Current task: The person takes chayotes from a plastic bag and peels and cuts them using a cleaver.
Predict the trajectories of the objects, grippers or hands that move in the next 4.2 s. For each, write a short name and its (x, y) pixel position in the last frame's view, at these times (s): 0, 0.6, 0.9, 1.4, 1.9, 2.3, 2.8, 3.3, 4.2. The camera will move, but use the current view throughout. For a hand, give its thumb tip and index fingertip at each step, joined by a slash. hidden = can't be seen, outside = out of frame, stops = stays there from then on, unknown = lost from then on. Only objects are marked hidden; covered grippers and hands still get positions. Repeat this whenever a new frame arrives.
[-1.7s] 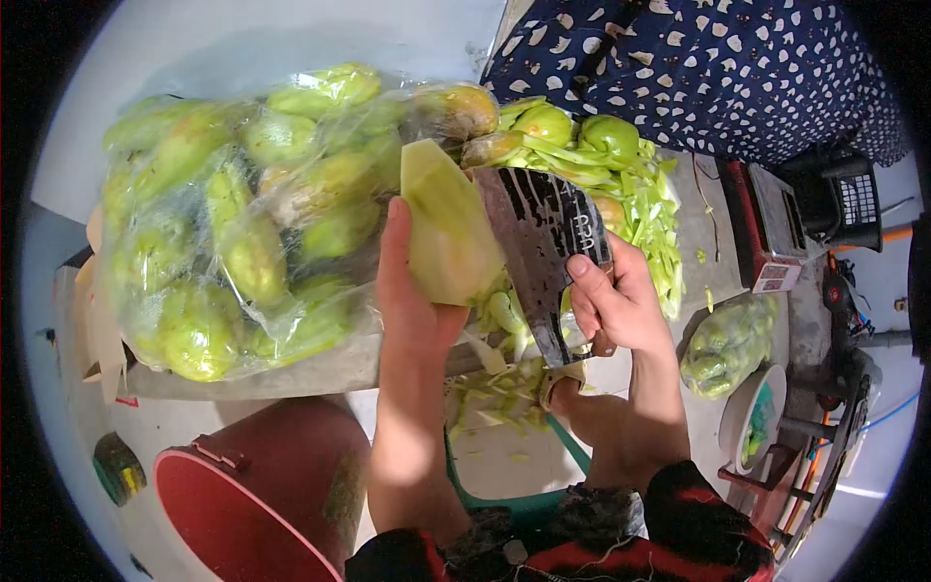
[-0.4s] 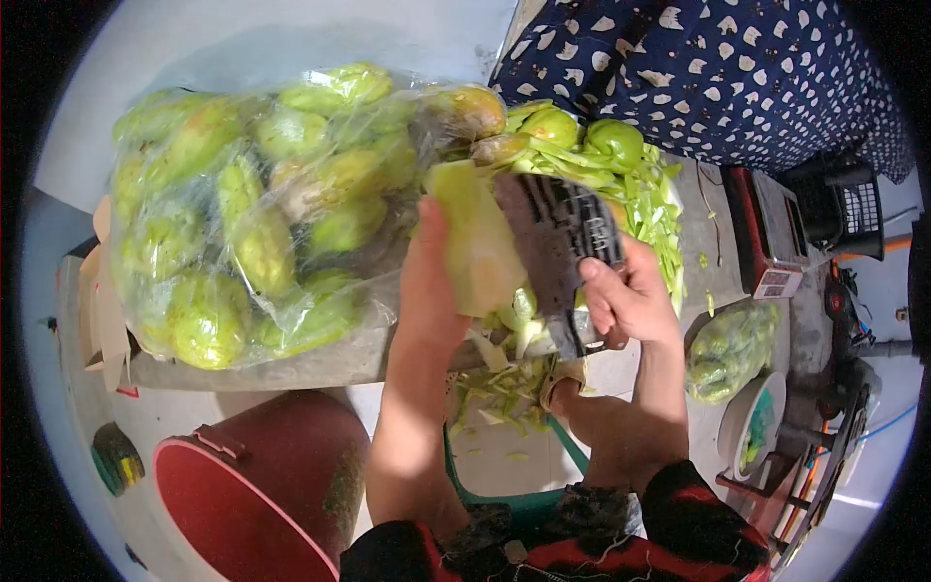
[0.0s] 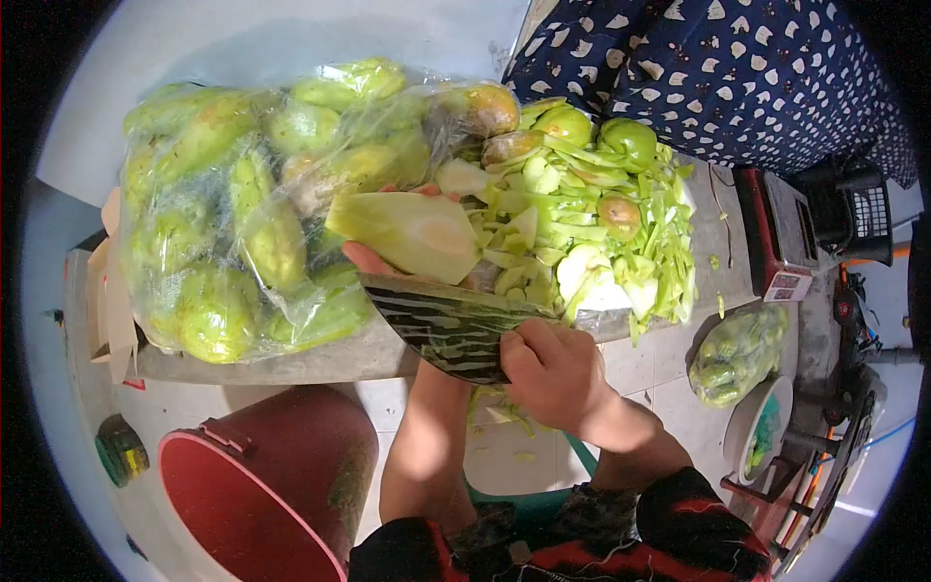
black-streaked cleaver: (454, 326) (462, 294) (472, 283) (486, 265) (535, 277) (555, 255) (553, 262) (552, 261) (454, 309)
pale peeled chayote: (410, 233) (436, 229) (452, 222) (454, 211) (426, 208) (439, 224) (475, 231) (478, 228) (394, 236)
left hand: (333, 253)/(384, 186) (366, 251)/(419, 191) (395, 238)/(436, 191) (418, 219)/(454, 178) (388, 198)/(429, 168) (365, 198)/(451, 165) (419, 207)/(486, 181) (417, 210)/(469, 195) (338, 249)/(368, 191)
right hand: (504, 362)/(509, 351) (507, 344)/(511, 336) (517, 339)/(521, 331) (516, 327)/(530, 313) (552, 325)/(567, 311) (578, 274)/(576, 275) (565, 282)/(568, 287) (554, 280)/(557, 291) (503, 359)/(511, 348)

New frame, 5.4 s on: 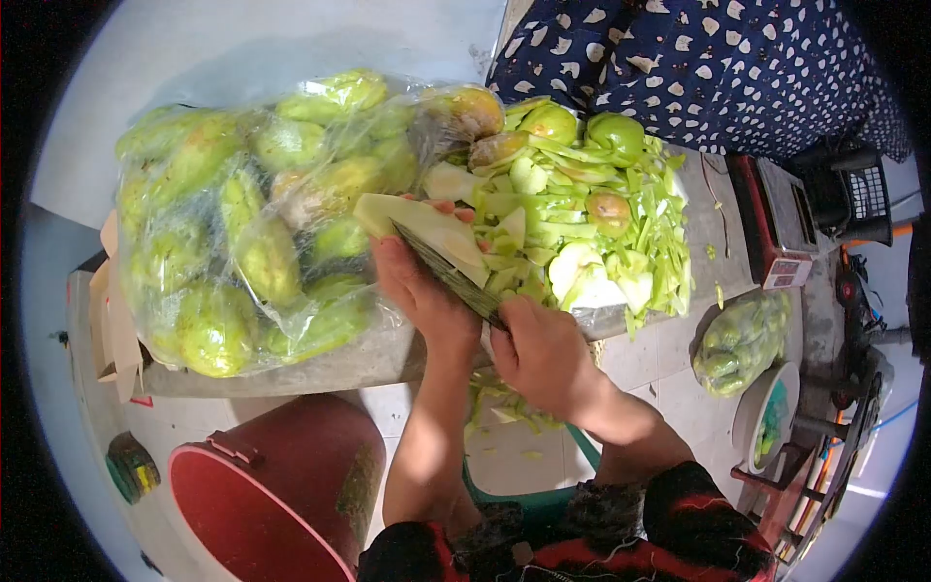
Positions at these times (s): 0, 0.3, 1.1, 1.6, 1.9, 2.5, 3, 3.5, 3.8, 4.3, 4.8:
black-streaked cleaver: (449, 275) (488, 258) (547, 214) (499, 260) (447, 294) (450, 275) (471, 266) (508, 275) (507, 272) (485, 269) (446, 300)
pale peeled chayote: (425, 236) (426, 225) (433, 238) (411, 239) (413, 237) (427, 239) (424, 241) (415, 248) (425, 247) (406, 241) (411, 238)
left hand: (373, 241)/(407, 198) (390, 225)/(428, 191) (367, 215)/(440, 183) (353, 225)/(414, 181) (362, 248)/(404, 193) (380, 256)/(409, 202) (382, 236)/(410, 198) (351, 235)/(421, 175) (366, 232)/(447, 177) (367, 241)/(392, 179) (366, 260)/(386, 193)
right hand: (494, 334)/(504, 321) (526, 303)/(540, 298) (573, 263)/(592, 267) (530, 306)/(550, 303) (502, 355)/(510, 345) (511, 336)/(516, 329) (507, 322)/(522, 322) (539, 314)/(529, 281) (531, 310)/(524, 274) (519, 327)/(536, 316) (504, 358)/(504, 345)

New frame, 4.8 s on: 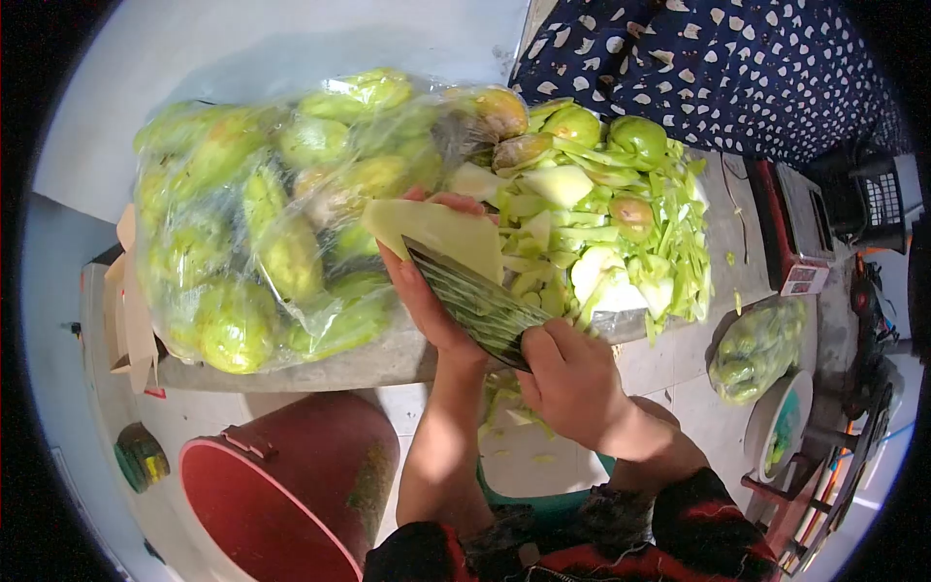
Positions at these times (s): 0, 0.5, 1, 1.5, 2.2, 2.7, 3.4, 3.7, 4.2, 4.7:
black-streaked cleaver: (471, 301) (567, 238) (624, 199) (778, 189) (790, 204) (775, 190) (774, 185) (773, 190) (762, 180) (586, 260)
pale peeled chayote: (439, 239) (462, 249) (447, 243) (222, 384) hidden hidden hidden hidden hidden hidden
green whole chayote: hidden hidden hidden (435, 160) (435, 160) (435, 160) (437, 132) (553, 116) (735, 134) (548, 262)
left hand: (394, 260)/(413, 193) (405, 250)/(448, 183) (387, 218)/(444, 172) (160, 389)/(178, 323) (259, 484)/(247, 466) (490, 198)/(501, 177) (435, 183)/(427, 149) (544, 115)/(540, 105) (702, 169)/(693, 79) (566, 276)/(522, 204)
right hand: (527, 361)/(529, 348) (580, 287)/(593, 277) (633, 243)/(644, 248) (772, 228)/(772, 223) (791, 224)/(790, 228) (770, 219)/(771, 219) (763, 222)/(766, 230) (763, 226)/(769, 242) (751, 224)/(760, 237) (619, 312)/(642, 275)

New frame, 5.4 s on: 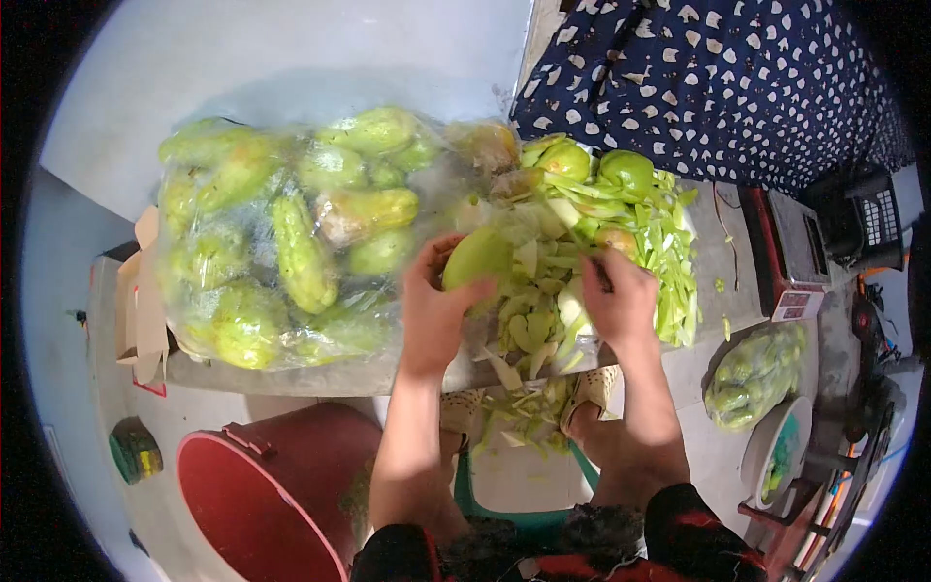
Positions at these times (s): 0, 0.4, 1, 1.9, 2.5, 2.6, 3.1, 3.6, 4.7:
black-streaked cleaver: (585, 255) (562, 241) (489, 308) (556, 229) (500, 312) (497, 312) (605, 212) (530, 285) (491, 314)
green whole chayote: (477, 262) (457, 275) (468, 253) (482, 251) (484, 252) (484, 252) (483, 257) (460, 267) (462, 267)
left hand: (492, 283)/(467, 234) (418, 253)/(464, 225) (424, 245)/(474, 226) (464, 236)/(457, 216) (488, 267)/(471, 213) (486, 267)/(470, 215) (499, 274)/(484, 236) (412, 234)/(462, 225) (415, 245)/(466, 239)
right hand: (586, 270)/(600, 273) (578, 277)/(592, 279) (535, 338)/(534, 320) (577, 278)/(589, 273) (549, 333)/(545, 320) (545, 332)/(543, 322) (614, 252)/(631, 268) (555, 327)/(574, 293) (529, 338)/(528, 319)

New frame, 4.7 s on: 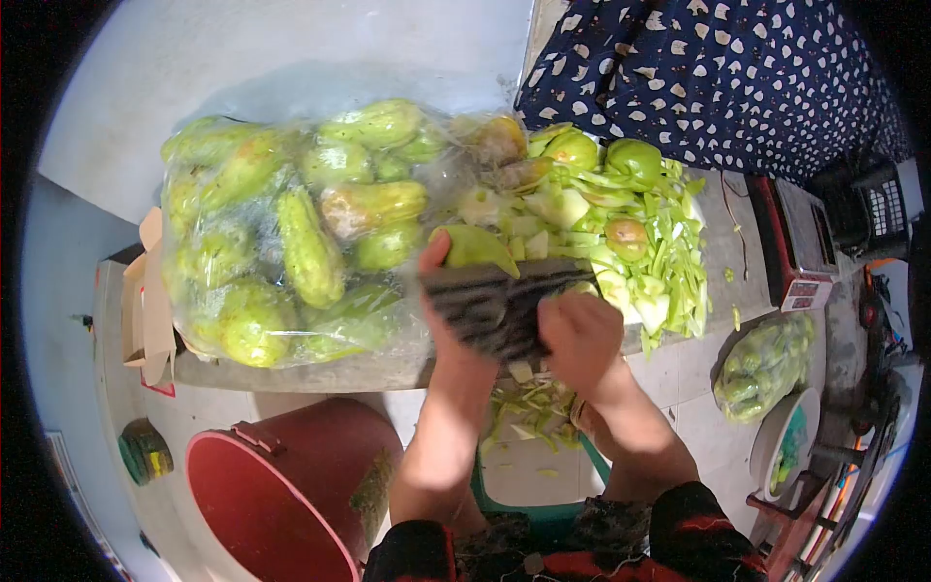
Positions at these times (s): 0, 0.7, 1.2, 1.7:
black-streaked cleaver: (502, 306) (511, 323) (513, 320) (496, 341)
left hand: (424, 237)/(476, 230) (433, 237)/(484, 231) (438, 246)/(489, 230) (437, 238)/(495, 233)
right hand: (541, 329)/(540, 310) (559, 338)/(563, 329) (554, 350)/(565, 323) (549, 350)/(553, 343)

